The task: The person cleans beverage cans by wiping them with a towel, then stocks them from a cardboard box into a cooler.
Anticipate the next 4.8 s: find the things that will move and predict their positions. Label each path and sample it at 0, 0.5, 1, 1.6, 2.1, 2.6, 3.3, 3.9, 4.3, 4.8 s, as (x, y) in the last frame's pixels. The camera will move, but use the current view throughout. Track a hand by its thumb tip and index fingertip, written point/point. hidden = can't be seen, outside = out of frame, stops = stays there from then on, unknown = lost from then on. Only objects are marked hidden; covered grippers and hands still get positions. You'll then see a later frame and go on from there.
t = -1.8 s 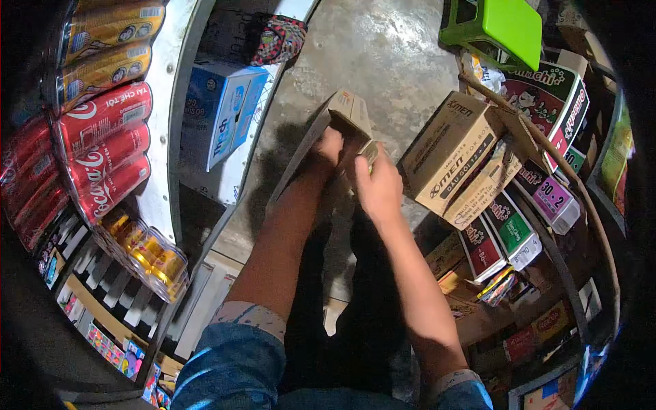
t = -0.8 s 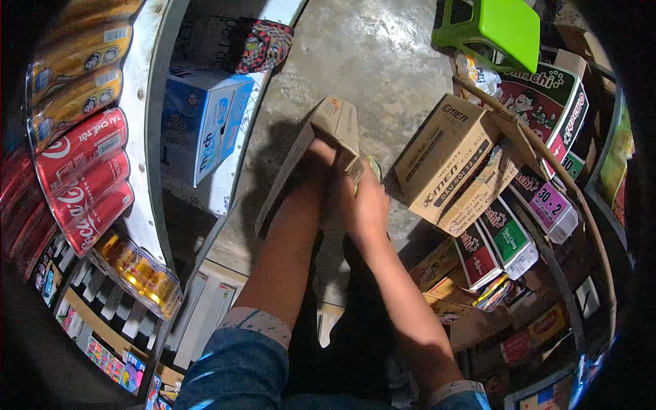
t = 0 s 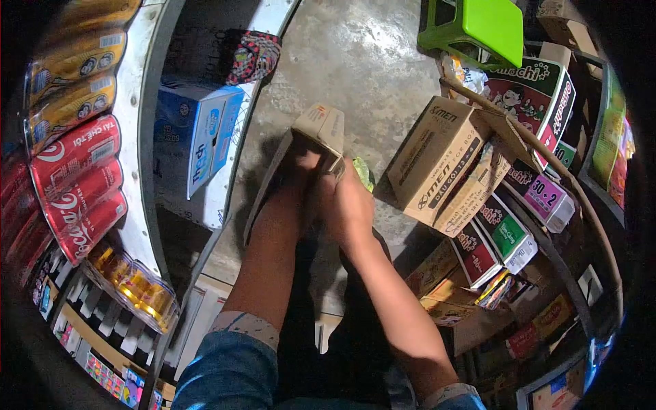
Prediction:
narrow open cardboard box: (312, 164) (304, 165) (303, 168) (307, 170) (305, 166) (303, 167) (306, 170) (308, 172) (311, 177) (310, 178)
lime green towel: (363, 174) (352, 183) (354, 175) (356, 165) (356, 163) (353, 161) hidden hidden hidden hidden
left hand: (299, 158)/(296, 146) (300, 155)/(297, 146) (302, 159)/(302, 149) (317, 138)/(317, 124) (307, 144)/(308, 132) (309, 155)/(311, 151) (314, 130)/(309, 117) (310, 132)/(305, 119) (313, 128)/(309, 117) (309, 166)/(308, 157)
right hand: (328, 176)/(340, 164) (316, 189)/(328, 179) (325, 169)/(336, 157) (329, 169)/(339, 152) (327, 170)/(336, 153) stops

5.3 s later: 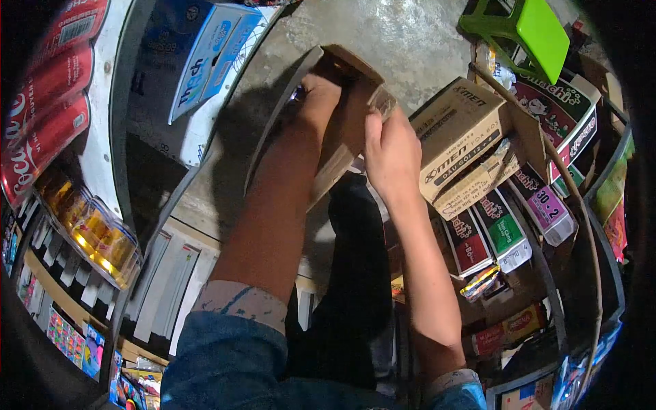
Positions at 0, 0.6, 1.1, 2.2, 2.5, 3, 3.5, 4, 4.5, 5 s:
narrow open cardboard box: (328, 118) (310, 137) (305, 157) (318, 173) (311, 136) stops
six-pack of gold cans: hidden hidden hidden (315, 207) (291, 234) (257, 281) (245, 307) (253, 314) (259, 321) (268, 292)
lime green towel: hidden (389, 160) (389, 182) (385, 221) (341, 221) (372, 288) (239, 365) (298, 297) (345, 314) (345, 366)
left hand: (339, 81)/(330, 69) (320, 110)/(315, 94) (308, 121)/(299, 113) (336, 228)/(285, 183) (311, 262)/(256, 210) (238, 317)/(187, 250) (228, 357)/(182, 278) (236, 356)/(188, 276) (233, 357)/(181, 277) (245, 334)/(204, 259)
right hand: (374, 113)/(382, 105) (332, 146)/(353, 139) (326, 167)/(349, 160) (343, 208)/(356, 193) (362, 193)/(357, 182) (433, 281)/(389, 253) (231, 370)/(194, 347) (280, 333)/(294, 285) (311, 345)/(330, 295) (287, 380)/(314, 352)

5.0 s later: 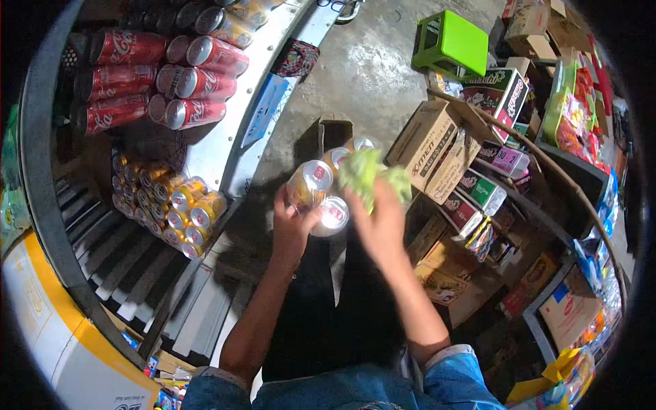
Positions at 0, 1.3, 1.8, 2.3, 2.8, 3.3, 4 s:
six-pack of gold cans: (330, 187) (344, 210) (375, 190) (355, 213) (359, 212) (361, 217) (355, 191)
lime green towel: (371, 176) (404, 196) (401, 244) (395, 182) (374, 179) (376, 178) (423, 211)
left hand: (319, 210)/(292, 185) (314, 184)/(309, 175) (368, 216)/(349, 153) (363, 246)/(367, 185) (364, 275)/(395, 249) (391, 224)/(358, 141) (333, 191)/(326, 162)
right hand: (348, 196)/(358, 181) (409, 196)/(397, 188) (407, 263)/(407, 251) (390, 200)/(391, 181) (404, 181)/(366, 180) (400, 200)/(386, 195) (415, 220)/(444, 204)

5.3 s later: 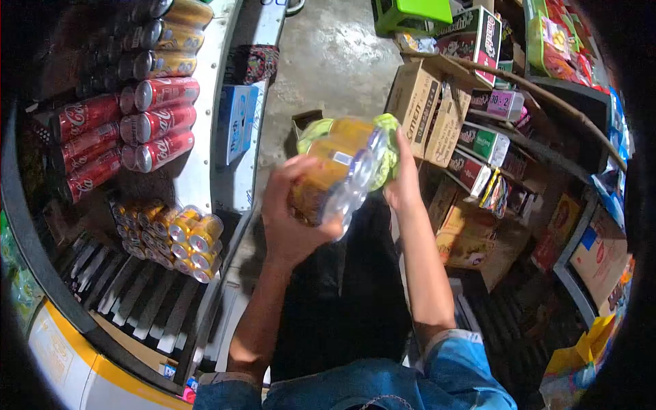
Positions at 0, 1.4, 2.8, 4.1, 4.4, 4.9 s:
six-pack of gold cans: (339, 172) (373, 162) (369, 211) (187, 206) (179, 204) (173, 200)
lime green towel: (369, 143) (437, 160) (356, 147) (229, 190) (215, 175) (231, 194)
left hand: (335, 210)/(304, 156) (367, 197)/(311, 142) (348, 248)/(317, 183) (165, 204)/(154, 197) (186, 208)/(163, 200) (212, 204)/(167, 196)
right hand: (397, 132)/(378, 127) (456, 155)/(431, 134) (390, 155)/(406, 154) (209, 203)/(212, 184) (192, 201)/(193, 183) (222, 198)/(224, 194)

